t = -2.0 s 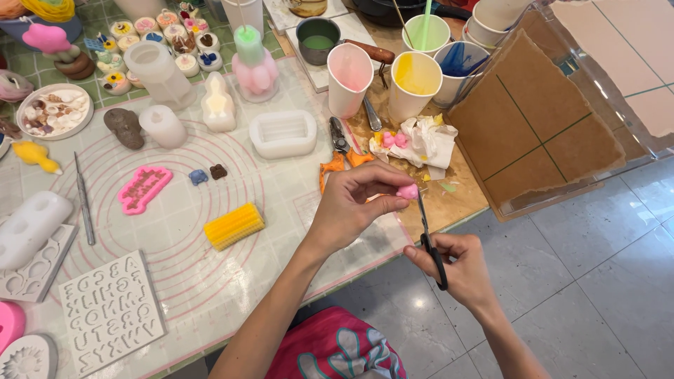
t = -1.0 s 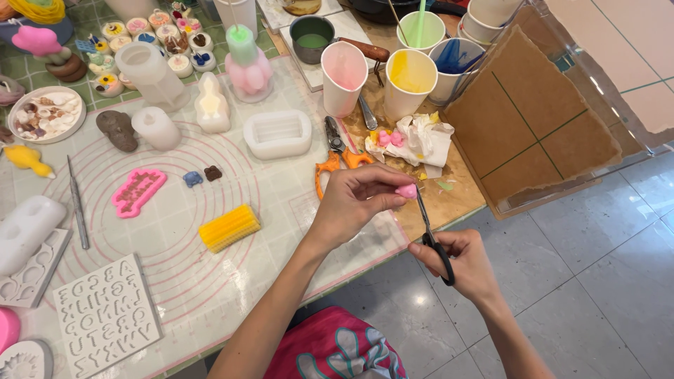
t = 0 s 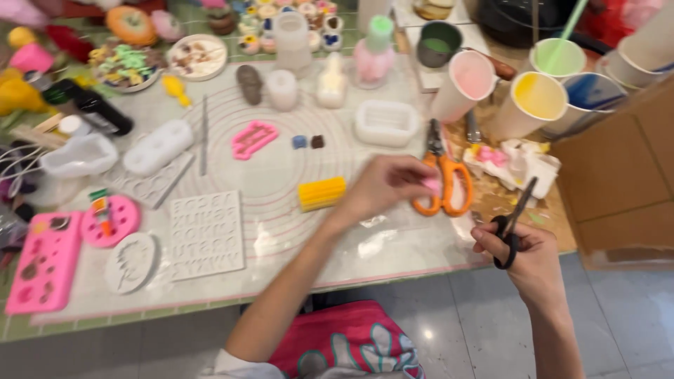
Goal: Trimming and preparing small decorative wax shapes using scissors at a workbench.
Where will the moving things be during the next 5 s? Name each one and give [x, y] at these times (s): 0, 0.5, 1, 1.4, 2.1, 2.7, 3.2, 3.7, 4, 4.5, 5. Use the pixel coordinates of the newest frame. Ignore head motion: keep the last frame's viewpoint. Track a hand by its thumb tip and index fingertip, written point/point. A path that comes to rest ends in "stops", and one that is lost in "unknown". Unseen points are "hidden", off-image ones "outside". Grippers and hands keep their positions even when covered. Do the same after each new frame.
black-handled scissors: [512, 220] [421, 208] [418, 213] [416, 215] [371, 169] [361, 165] stops
small pink wax shape: [431, 184] [319, 172] [325, 180] [326, 182] [328, 184] stops
small dark brown wax shape: [318, 141] [318, 141] [318, 141] [318, 141] [318, 141] [318, 141] [319, 137] [322, 169] [325, 176] stops
left hand: [425, 190]/[432, 176] [325, 172]/[325, 164] [334, 181]/[332, 171] [334, 176]/[333, 171] [330, 172]/[333, 169] [325, 170]/[328, 168] [317, 145]/[323, 134] [318, 173]/[320, 160] [319, 181]/[321, 171] stops
right hand: [478, 232]/[478, 227] [394, 229]/[397, 228] [393, 231]/[396, 235] [392, 231]/[395, 236] [351, 188]/[350, 165] [337, 182]/[334, 174] [339, 184]/[337, 173] [339, 183]/[336, 172] stops

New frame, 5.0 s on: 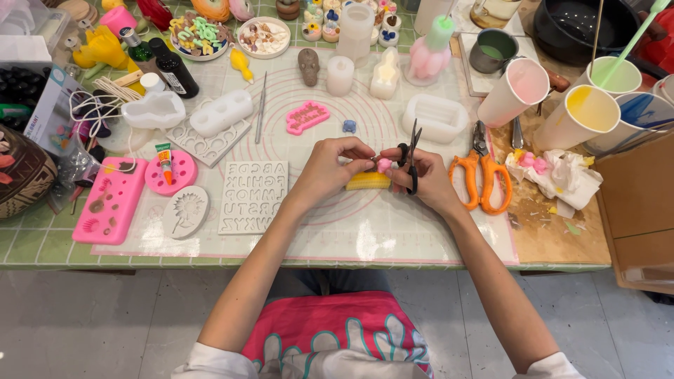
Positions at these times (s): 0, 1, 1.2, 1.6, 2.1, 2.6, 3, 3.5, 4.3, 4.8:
black-handled scissors: [411, 157] [410, 158] [411, 158] [411, 157] [420, 147] [421, 139] [456, 203] [488, 213] [486, 212] [498, 212]
small pink wax shape: [383, 165] [384, 165] [384, 165] [384, 165] [396, 150] [396, 153] [398, 149] [401, 144] stops
small dark brown wax shape: [373, 162] [370, 166] [369, 166] [370, 166] [369, 163] [375, 141] [435, 145] [481, 158] [477, 157] [494, 157]
left hand: [371, 163]/[372, 156] [364, 138]/[371, 141] [365, 139]/[371, 142] [365, 141]/[371, 142] [370, 169]/[374, 146] [366, 145]/[373, 130] [422, 147]/[427, 136] [476, 164]/[476, 151] [473, 164]/[473, 152] [489, 163]/[491, 153]
right hand: [387, 172]/[382, 156] [387, 173]/[382, 157] [386, 174]/[382, 157] [386, 173]/[382, 157] [395, 158]/[396, 146] [402, 151]/[406, 141] [435, 210]/[441, 224] [465, 224]/[481, 238] [470, 222]/[495, 244] [482, 220]/[505, 243]

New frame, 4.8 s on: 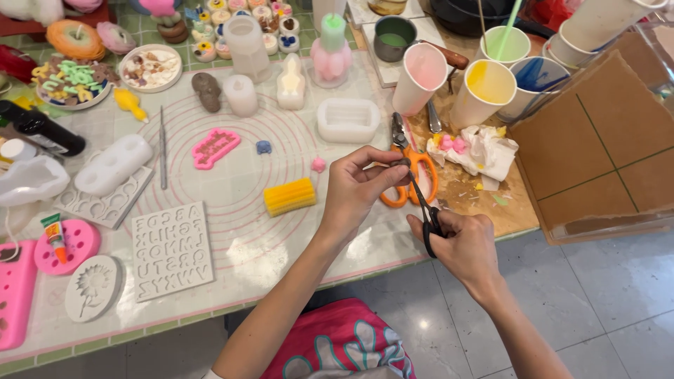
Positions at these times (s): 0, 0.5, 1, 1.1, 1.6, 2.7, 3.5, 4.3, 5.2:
black-handled scissors: [425, 210] [454, 206] [467, 205] [468, 205] [496, 186] [492, 165] [499, 167] [475, 183] [454, 192]
small dark brown wax shape: [404, 162] [441, 159] [458, 159] [459, 159] [459, 160] [455, 163] [451, 165] [446, 151] [451, 151]
left hand: [400, 169]/[402, 158] [439, 164]/[439, 153] [455, 163]/[456, 155] [456, 163]/[457, 155] [454, 161]/[457, 154] [450, 163]/[452, 158] [444, 162]/[449, 158] [444, 160]/[445, 138] [447, 161]/[447, 143]
right hand: [412, 221]/[438, 238] [440, 215]/[460, 234] [451, 212]/[470, 235] [451, 212]/[469, 235] [462, 191]/[464, 199] [458, 173]/[455, 170] [460, 175]/[459, 173] [446, 189]/[448, 205] [433, 197]/[450, 217]

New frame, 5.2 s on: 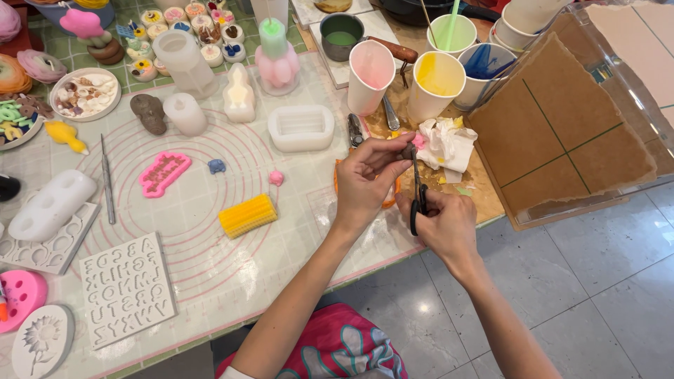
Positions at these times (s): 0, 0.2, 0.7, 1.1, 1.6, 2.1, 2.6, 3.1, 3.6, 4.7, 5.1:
black-handled scissors: [418, 192] [419, 192] [429, 191] [422, 191] [425, 191] [424, 191] [424, 194] [425, 192] [426, 196] [428, 195] [459, 160]
small dark brown wax shape: [409, 153] [408, 153] [409, 152] [410, 153] [411, 153] [408, 153] [407, 156] [407, 156] [409, 156] [410, 156] [415, 166]
left hand: [406, 163]/[404, 145] [406, 163]/[405, 147] [407, 163]/[406, 147] [408, 162]/[409, 148] [407, 162]/[408, 149] [408, 162]/[407, 149] [411, 166]/[404, 144] [411, 166]/[403, 144] [412, 165]/[404, 143] [414, 166]/[404, 144] [417, 174]/[411, 145]
right hand: [398, 199]/[417, 217] [400, 198]/[419, 216] [408, 194]/[414, 215] [401, 198]/[422, 217] [407, 196]/[433, 217] [408, 197]/[436, 217] [404, 201]/[423, 221] [408, 198]/[430, 220] [408, 203]/[425, 224] [412, 202]/[430, 223] [432, 162]/[427, 175]

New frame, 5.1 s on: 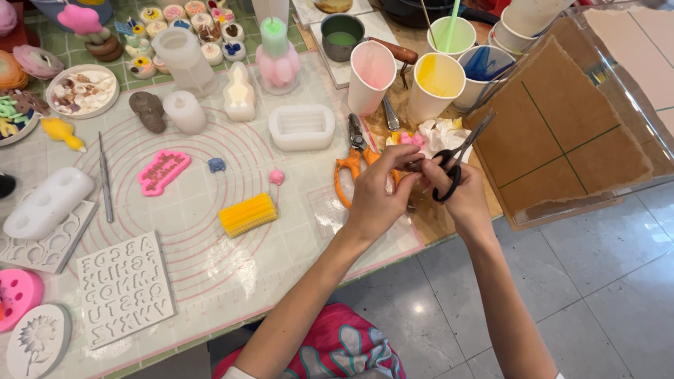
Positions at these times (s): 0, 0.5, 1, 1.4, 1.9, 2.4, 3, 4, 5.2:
black-handled scissors: [458, 160] [455, 164] [423, 189] [427, 189] [455, 177] [465, 177] [453, 180] [450, 185] [457, 188]
small dark brown wax shape: [415, 166] [413, 161] [410, 159] [408, 159] [412, 160] [421, 162] [400, 158] [409, 165] [409, 167]
left hand: [417, 174]/[411, 145] [413, 171]/[405, 139] [415, 168]/[403, 136] [413, 169]/[403, 137] [402, 159]/[409, 151] [421, 175]/[420, 155] [392, 160]/[394, 151] [407, 166]/[406, 159] [405, 174]/[402, 166]
right hand: [431, 162]/[426, 175] [426, 167]/[424, 183] [406, 199]/[421, 212] [413, 201]/[433, 214] [421, 180]/[426, 152] [428, 171]/[427, 161] [444, 187]/[443, 191] [417, 180]/[413, 159] [414, 180]/[410, 156]

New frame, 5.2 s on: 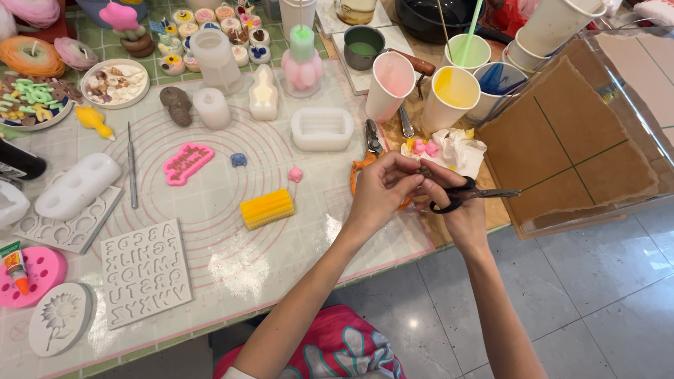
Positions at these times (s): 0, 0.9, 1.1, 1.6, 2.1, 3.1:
black-handled scissors: [469, 194] [438, 195] [433, 195] [433, 195] [433, 194] [473, 197]
small dark brown wax shape: [423, 172] [410, 156] [413, 156] [415, 160] [417, 161] [420, 182]
left hand: [419, 177]/[416, 170] [401, 160]/[398, 157] [406, 162]/[402, 158] [409, 166]/[403, 163] [411, 167]/[406, 164] [416, 187]/[409, 183]
right hand: [427, 183]/[424, 161] [414, 198]/[430, 222] [410, 202]/[433, 229] [416, 204]/[436, 227] [414, 201]/[435, 226] [431, 187]/[424, 179]

